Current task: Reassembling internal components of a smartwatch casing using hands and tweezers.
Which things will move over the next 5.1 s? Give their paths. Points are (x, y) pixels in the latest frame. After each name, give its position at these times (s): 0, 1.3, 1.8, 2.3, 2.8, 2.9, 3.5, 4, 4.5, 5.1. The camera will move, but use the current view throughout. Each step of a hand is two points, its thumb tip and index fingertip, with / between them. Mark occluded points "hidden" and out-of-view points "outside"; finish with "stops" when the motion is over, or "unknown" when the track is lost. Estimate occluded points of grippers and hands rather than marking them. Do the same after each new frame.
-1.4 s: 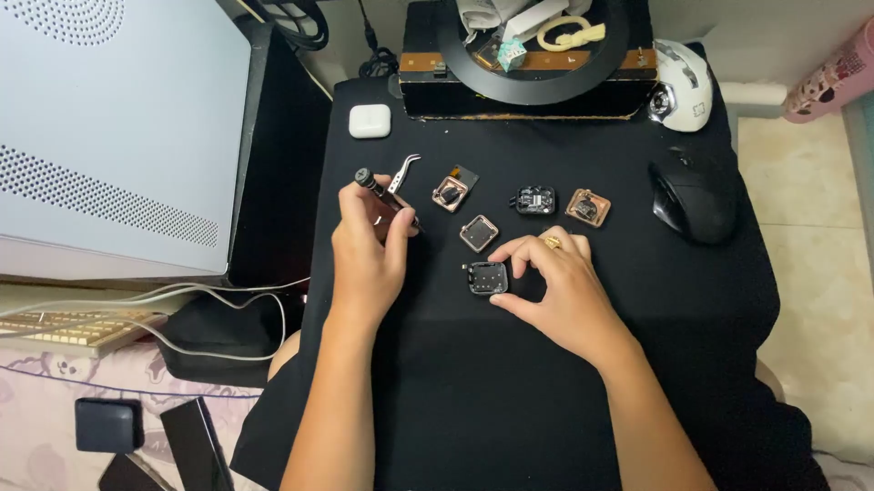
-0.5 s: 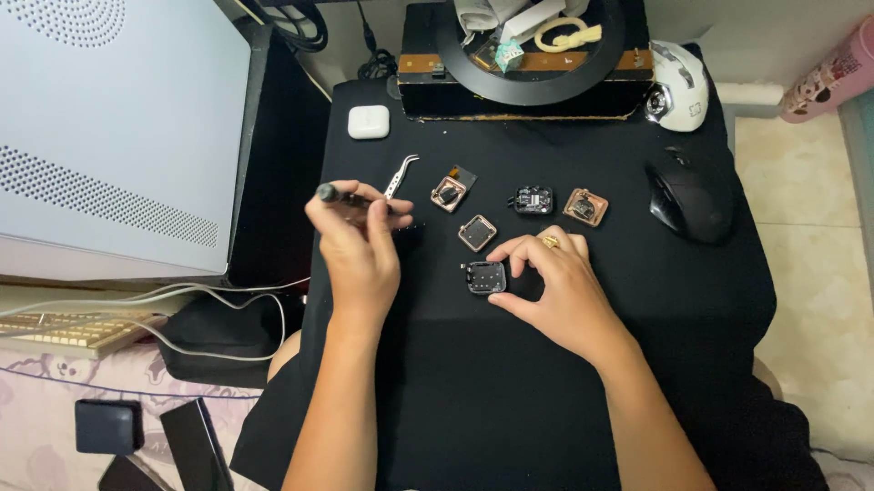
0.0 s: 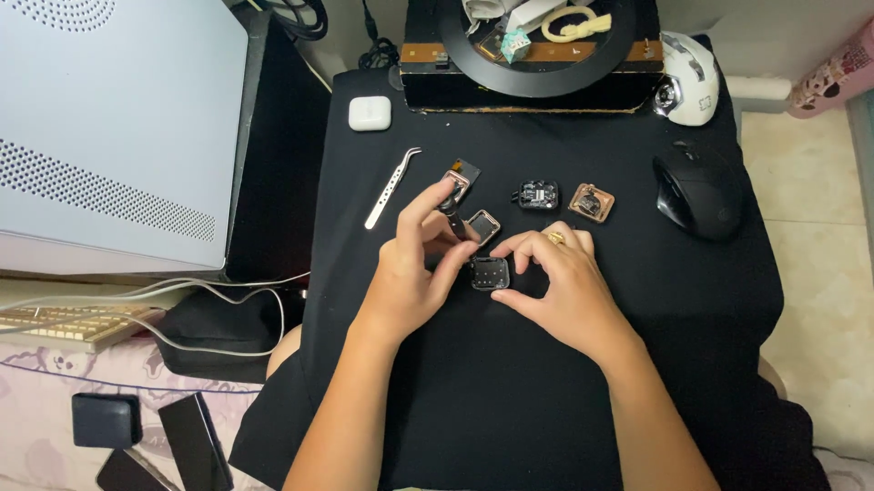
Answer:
dark precision screwdriver: (455, 222) (477, 244) (478, 238) stops
left hand: (468, 242)/(445, 179) (476, 264)/(487, 217) (479, 261)/(485, 213) (483, 262)/(488, 211) (481, 262)/(490, 212) (480, 261)/(492, 208) (482, 257)/(491, 208) (480, 260)/(487, 211) (480, 260)/(484, 209) (477, 256)/(494, 206)
right hand: (500, 296)/(521, 279) (501, 303)/(525, 282) (503, 298)/(524, 281) (505, 298)/(523, 281) (489, 306)/(495, 273) stops

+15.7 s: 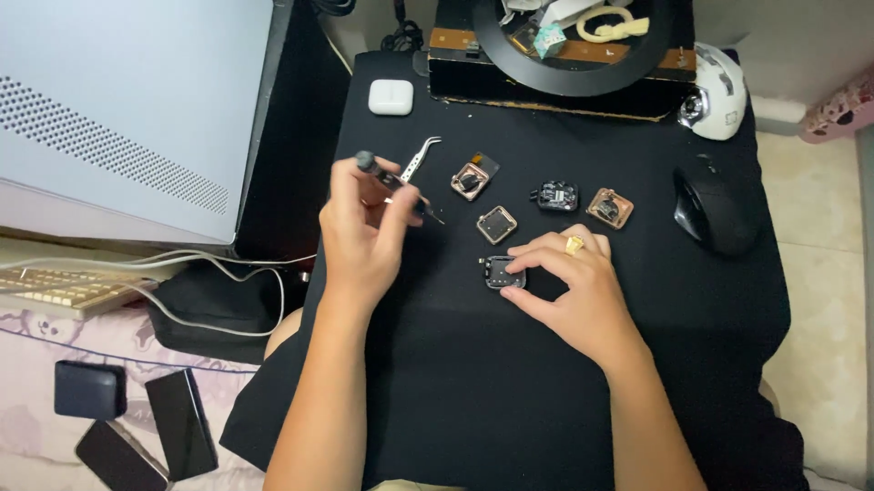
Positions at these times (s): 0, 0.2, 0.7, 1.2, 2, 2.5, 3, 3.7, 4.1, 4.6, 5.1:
dark precision screwdriver: (396, 185) (385, 179) (377, 177) (393, 177) (460, 217) (489, 230) (498, 234) (504, 248) (505, 242) (512, 236) (510, 236)
left hand: (411, 188)/(396, 171) (398, 177)/(384, 168) (391, 175)/(377, 167) (408, 182)/(396, 172) (473, 229)/(447, 171) (498, 248)/(493, 197) (506, 251)/(509, 203) (517, 264)/(526, 219) (512, 255)/(529, 217) stops
right hand: (506, 287)/(509, 272) (507, 286)/(510, 272) (505, 286)/(510, 274) (505, 291)/(512, 276) (503, 291)/(511, 273) (509, 288)/(526, 262) (505, 287)/(525, 262) stops

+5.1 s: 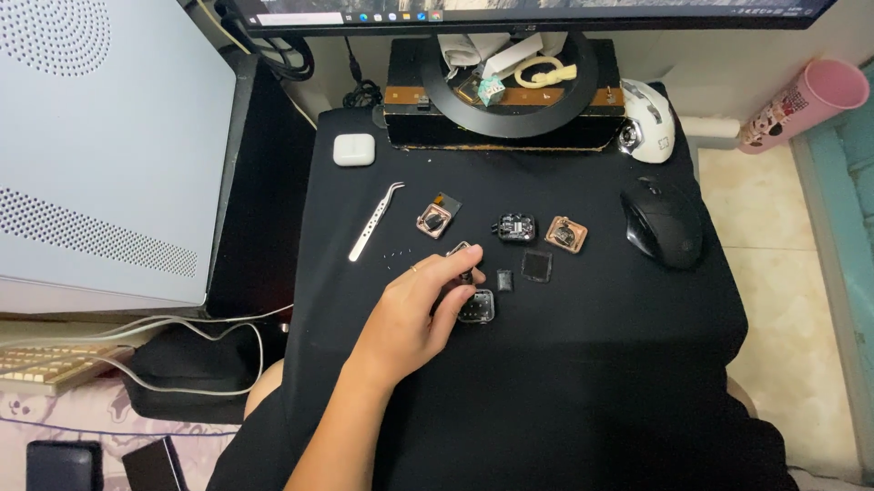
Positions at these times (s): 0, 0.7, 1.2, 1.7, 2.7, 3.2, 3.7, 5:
right hand: (304, 462)/(280, 455) (478, 320)/(476, 291) (471, 323)/(473, 307) stops

